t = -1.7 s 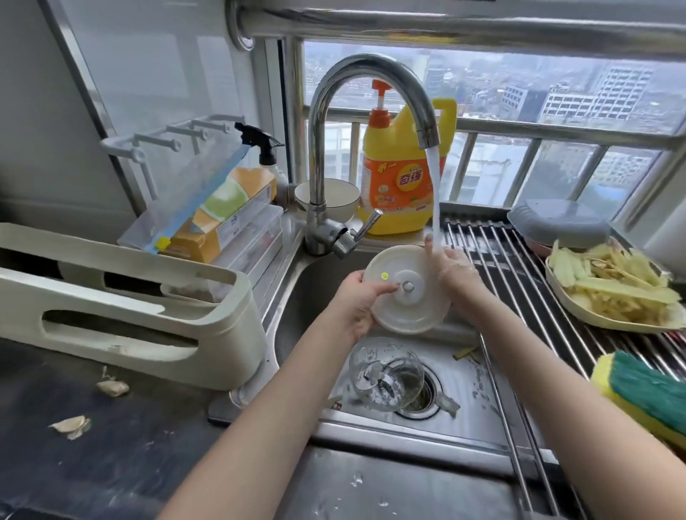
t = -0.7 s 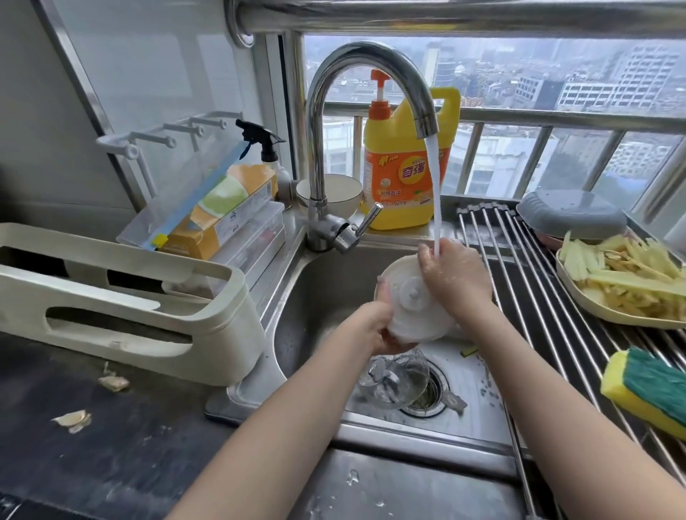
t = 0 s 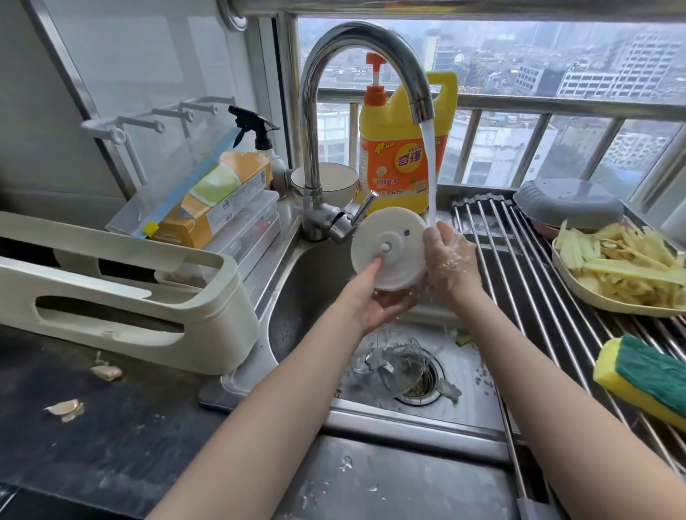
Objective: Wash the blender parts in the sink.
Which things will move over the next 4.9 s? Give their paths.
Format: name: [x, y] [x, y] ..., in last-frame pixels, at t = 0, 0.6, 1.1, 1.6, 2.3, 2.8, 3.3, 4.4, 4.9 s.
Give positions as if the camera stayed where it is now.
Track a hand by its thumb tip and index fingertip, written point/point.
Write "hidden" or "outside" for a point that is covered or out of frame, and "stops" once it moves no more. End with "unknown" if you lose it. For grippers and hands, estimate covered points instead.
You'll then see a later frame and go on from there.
round white blender lid: [390, 249] [402, 247] [392, 265] [413, 262] [402, 265] [401, 270] [400, 270] [396, 262] [406, 253]
left hand: [387, 253]/[391, 271] [379, 243]/[406, 262] [356, 234]/[363, 244] [395, 249]/[406, 277] [385, 247]/[396, 275] [379, 261]/[382, 258] [356, 241]/[404, 258] [359, 236]/[368, 251] [385, 247]/[387, 257]
right hand: [426, 224]/[424, 246] [421, 212]/[428, 229] [397, 227]/[409, 248] [440, 216]/[433, 240] [424, 216]/[433, 246] [401, 229]/[412, 238] [412, 229]/[411, 232] [418, 212]/[421, 257] [423, 221]/[438, 220]

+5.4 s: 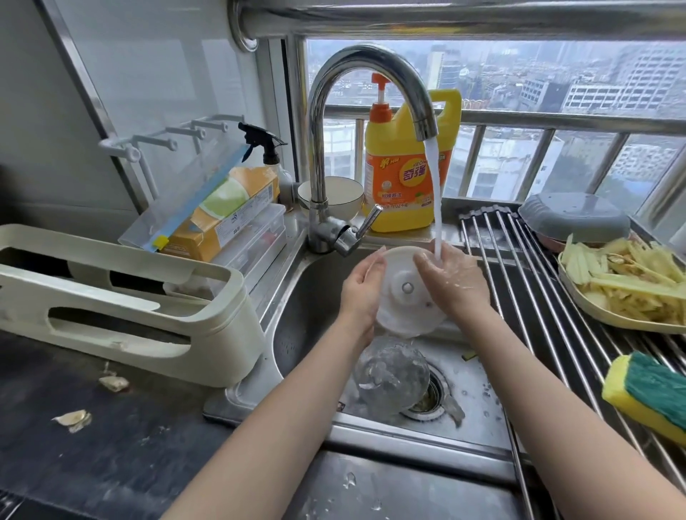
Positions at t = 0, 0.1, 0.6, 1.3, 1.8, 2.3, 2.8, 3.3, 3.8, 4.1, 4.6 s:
round white blender lid: [408, 291] [415, 305] [425, 268] [427, 259] [430, 269] [434, 266] [438, 288] [435, 280] [412, 280] [406, 275] [401, 289]
left hand: [385, 257]/[391, 252] [400, 261]/[406, 256] [403, 260]/[409, 273] [389, 251]/[425, 269] [406, 228]/[407, 232] [416, 248]/[415, 252] [420, 249]/[419, 250] [408, 252]/[438, 286] [383, 246]/[381, 252] [383, 236]/[384, 250] [370, 243]/[398, 275]
right hand: [416, 249]/[420, 260] [405, 245]/[420, 260] [466, 219]/[451, 242] [481, 225]/[465, 259] [447, 223]/[453, 232] [472, 220]/[463, 256] [434, 242]/[440, 256] [454, 230]/[455, 252] [422, 240]/[434, 275] [424, 235]/[423, 242] [401, 251]/[402, 243]

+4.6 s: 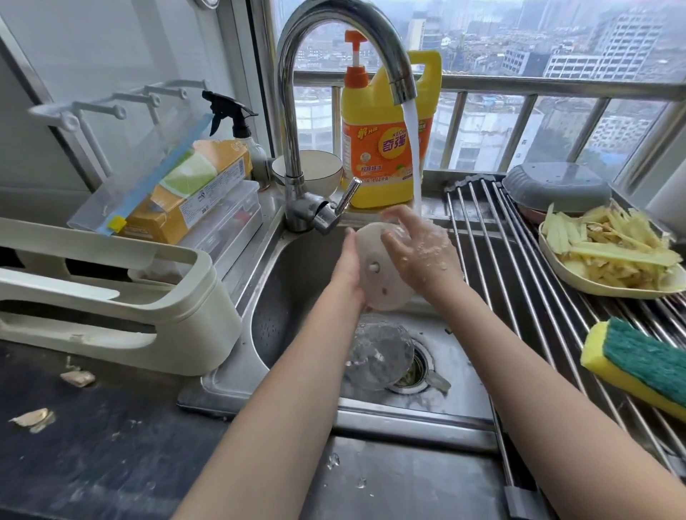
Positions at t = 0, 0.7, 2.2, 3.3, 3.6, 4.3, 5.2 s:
round white blender lid: [383, 266] [399, 249] [389, 233] [481, 223] [492, 239] [497, 238] [497, 238]
left hand: [350, 219]/[380, 252] [374, 202]/[379, 228] [380, 229]/[409, 231] [387, 274]/[403, 280] [385, 281]/[399, 283] [343, 333]/[343, 338] [357, 351]/[346, 346]
right hand: [382, 226]/[382, 218] [434, 191]/[427, 231] [362, 244]/[379, 186] [457, 259]/[435, 195] [442, 247]/[438, 212] [373, 350]/[362, 339] [412, 257]/[411, 251]

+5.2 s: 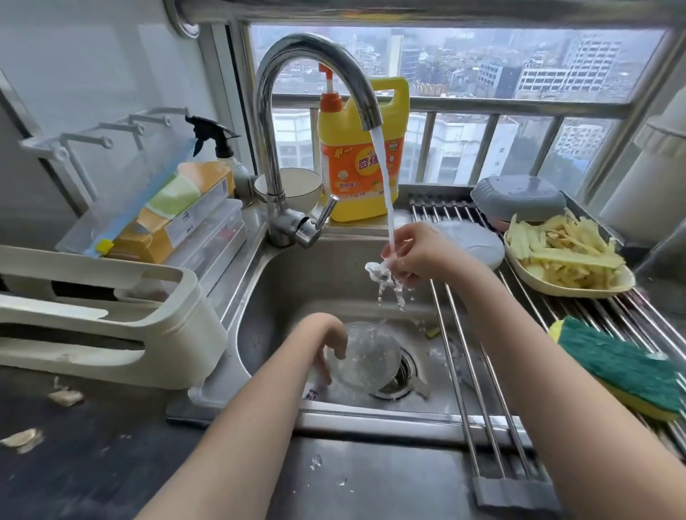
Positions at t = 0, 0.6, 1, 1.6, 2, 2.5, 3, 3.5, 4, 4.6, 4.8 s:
clear plastic blender bowl: [364, 357] [368, 356] [368, 313] [370, 292] [335, 277] [334, 255] [319, 285] [328, 298] [339, 301] [339, 296] [346, 299]
blender blade with white shaft: [383, 273] [386, 271] [389, 262] [381, 240] [376, 262] [381, 273] [382, 272] [371, 265] [369, 274] [355, 297] [345, 298]
left hand: [341, 359]/[331, 354] [330, 358]/[325, 375] [332, 325]/[329, 325] [352, 313]/[360, 323] [330, 311]/[319, 292] [296, 287]/[308, 241] [281, 294]/[279, 268] [315, 309]/[309, 317] [321, 290]/[317, 311] [330, 306]/[330, 320] [336, 304]/[338, 312]
right hand: [388, 267]/[387, 261] [387, 252]/[393, 260] [381, 247]/[395, 252] [383, 219]/[392, 227] [378, 246]/[385, 249] [391, 265]/[381, 264] [384, 247]/[393, 260] [384, 252]/[379, 252] [375, 261]/[376, 262] [354, 296]/[355, 292] [355, 296]/[354, 292]

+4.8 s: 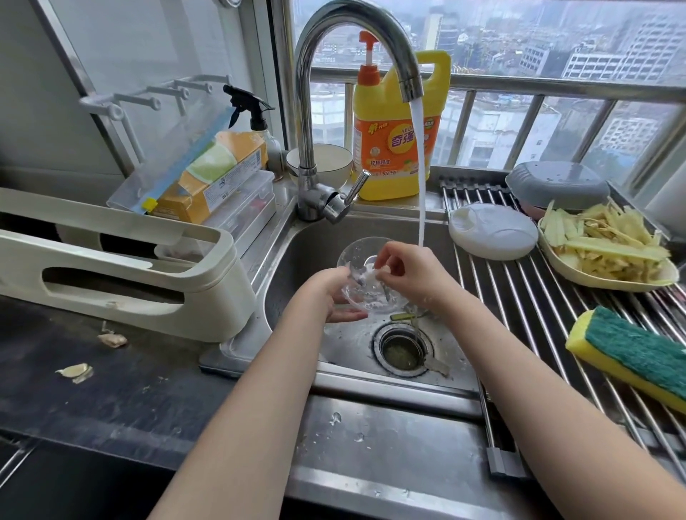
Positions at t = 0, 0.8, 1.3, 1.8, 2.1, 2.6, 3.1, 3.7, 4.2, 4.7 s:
clear plastic blender bowl: [370, 274] [387, 267] [384, 262] [408, 239] [403, 238] [374, 262] [392, 249] [388, 250] [367, 267] [370, 267]
blender blade with white shaft: [369, 273] [383, 278] [375, 260] [349, 225] [337, 242] [319, 257] [326, 264] [326, 266] [323, 258] [320, 246]
left hand: [359, 280]/[360, 288] [378, 241]/[365, 229] [373, 259]/[374, 254] [351, 231]/[354, 227] [346, 240]/[349, 247] [329, 251]/[332, 260] [328, 268]/[340, 268] [330, 271]/[344, 264] [329, 267]/[329, 260] [331, 247]/[338, 244]
right hand: [379, 272]/[379, 268] [411, 234]/[401, 245] [389, 224]/[404, 213] [438, 196]/[436, 212] [434, 191]/[432, 202] [421, 252]/[412, 257] [436, 240]/[427, 250] [424, 244]/[430, 238] [380, 243]/[395, 257] [382, 237]/[376, 233]

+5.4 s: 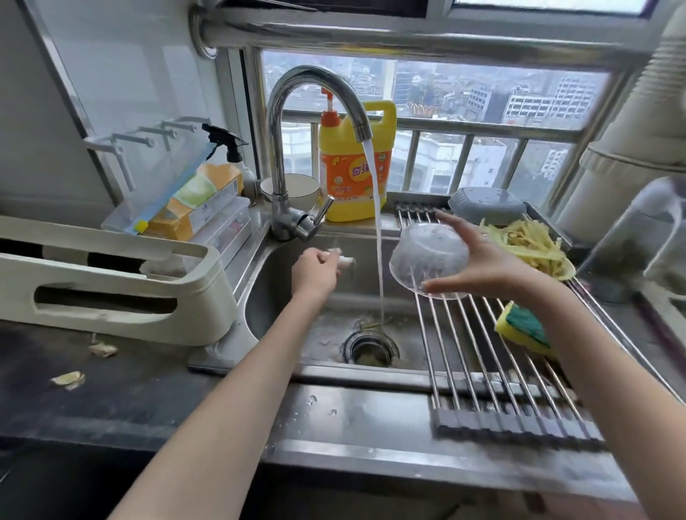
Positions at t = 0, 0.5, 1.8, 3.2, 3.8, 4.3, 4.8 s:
clear plastic blender bowl: [431, 261] [443, 275] [344, 262] [321, 261] [339, 294] [338, 266] [336, 281]
blender blade with white shaft: [342, 262] [395, 278] [475, 342] [475, 342] [468, 340] [402, 272] [336, 278]
left hand: [334, 247]/[334, 263] [403, 270]/[391, 280] [334, 292]/[337, 269] [296, 288]/[298, 273] [311, 253]/[314, 281] [353, 283]/[322, 246] [300, 254]/[323, 275]
right hand: [423, 291]/[430, 213] [433, 313]/[437, 239] [385, 226]/[367, 224] [374, 283]/[352, 278] [467, 339]/[477, 324] [401, 267]/[406, 255] [343, 276]/[334, 271]

